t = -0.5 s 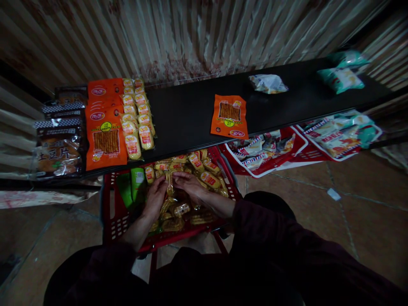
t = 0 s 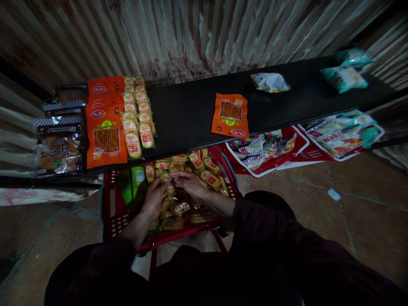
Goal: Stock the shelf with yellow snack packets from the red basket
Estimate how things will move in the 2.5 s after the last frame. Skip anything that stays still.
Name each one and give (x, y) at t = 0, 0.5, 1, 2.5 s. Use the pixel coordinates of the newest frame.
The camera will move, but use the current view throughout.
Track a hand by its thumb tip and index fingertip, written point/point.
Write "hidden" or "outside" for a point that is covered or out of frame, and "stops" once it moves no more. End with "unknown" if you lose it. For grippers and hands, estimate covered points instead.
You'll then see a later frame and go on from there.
small yellow snack packet with red label: (168, 182) (167, 185) (167, 187) (175, 176)

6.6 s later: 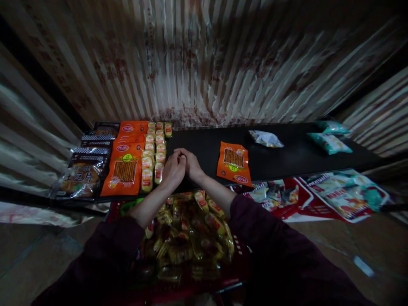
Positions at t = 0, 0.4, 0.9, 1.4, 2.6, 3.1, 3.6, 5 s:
small yellow snack packet with red label: hidden hidden hidden hidden (170, 234) (171, 228) (174, 225) (179, 225)
left hand: (181, 156)/(182, 152) (172, 228)/(173, 215) (172, 252)/(175, 238) (171, 254)/(172, 252) (164, 225)/(165, 227) (164, 221)/(164, 222) (168, 227)/(166, 224) (171, 234)/(174, 228)
right hand: (179, 158)/(173, 152) (176, 222)/(167, 213) (179, 256)/(172, 254) (181, 257)/(176, 250) (180, 230)/(174, 225) (179, 224)/(175, 217) (179, 225)/(177, 214) (178, 219)/(181, 214)

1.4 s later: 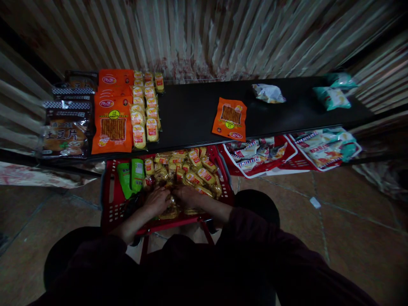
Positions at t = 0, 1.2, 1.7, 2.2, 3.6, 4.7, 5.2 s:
small yellow snack packet with red label: hidden (168, 186) (169, 181) (171, 179) (176, 179) (173, 176) (178, 172)
left hand: (170, 201)/(171, 200) (162, 180)/(163, 182) (162, 176)/(161, 177) (166, 180)/(164, 178) (169, 186)/(172, 181) (171, 184)/(169, 175) (174, 183)/(172, 175)
right hand: (178, 202)/(174, 198) (177, 183)/(171, 179) (176, 178)/(172, 173) (176, 179)/(174, 171) (175, 174)/(177, 170) (174, 181)/(174, 175) (181, 179)/(179, 172)

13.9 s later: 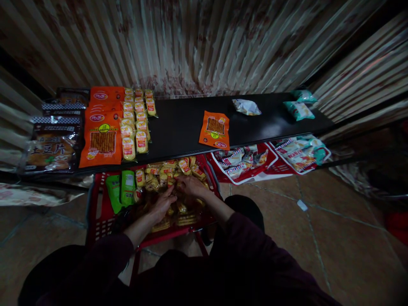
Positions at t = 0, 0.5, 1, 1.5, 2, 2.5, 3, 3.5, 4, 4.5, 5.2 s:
small yellow snack packet with red label: hidden hidden (176, 184) (176, 183) (171, 187) (168, 181) (166, 184) (164, 185) (164, 186) (162, 188) (160, 188)
left hand: (175, 199)/(175, 185) (175, 196)/(176, 185) (173, 193)/(173, 180) (175, 191)/(169, 178) (174, 189)/(172, 183) (171, 189)/(169, 179) (169, 192)/(160, 176) (165, 191)/(157, 179) (164, 191)/(162, 187) (160, 181)/(157, 182) (154, 182)/(153, 181)
right hand: (182, 186)/(176, 180) (180, 186)/(174, 181) (179, 183)/(173, 177) (175, 176)/(172, 172) (172, 177)/(169, 175) (171, 179)/(169, 173) (169, 183)/(167, 178) (168, 182)/(165, 180) (166, 187)/(163, 183) stops

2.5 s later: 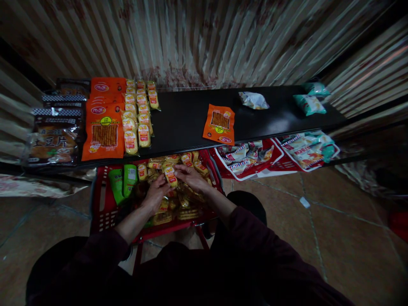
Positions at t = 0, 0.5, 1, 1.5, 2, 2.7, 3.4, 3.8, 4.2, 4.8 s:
small yellow snack packet with red label: (171, 176) (169, 179) (167, 180) (167, 181) (165, 183) (163, 183) (164, 186) (163, 184) (169, 180) (169, 178)
left hand: (174, 183)/(172, 174) (172, 186)/(162, 171) (168, 186)/(160, 173) (166, 186)/(165, 181) (163, 176)/(160, 176) (157, 176)/(156, 176) (160, 177)/(158, 178) (158, 178)/(159, 179) (160, 178)/(160, 177) (167, 185)/(162, 175)
right hand: (174, 174)/(171, 168) (172, 178)/(169, 173) (171, 177)/(168, 174) (168, 182)/(165, 178) (167, 185)/(165, 173) (169, 183)/(164, 176) (170, 185)/(163, 182) (165, 189)/(164, 183) (169, 189)/(168, 185) (170, 179)/(168, 177)

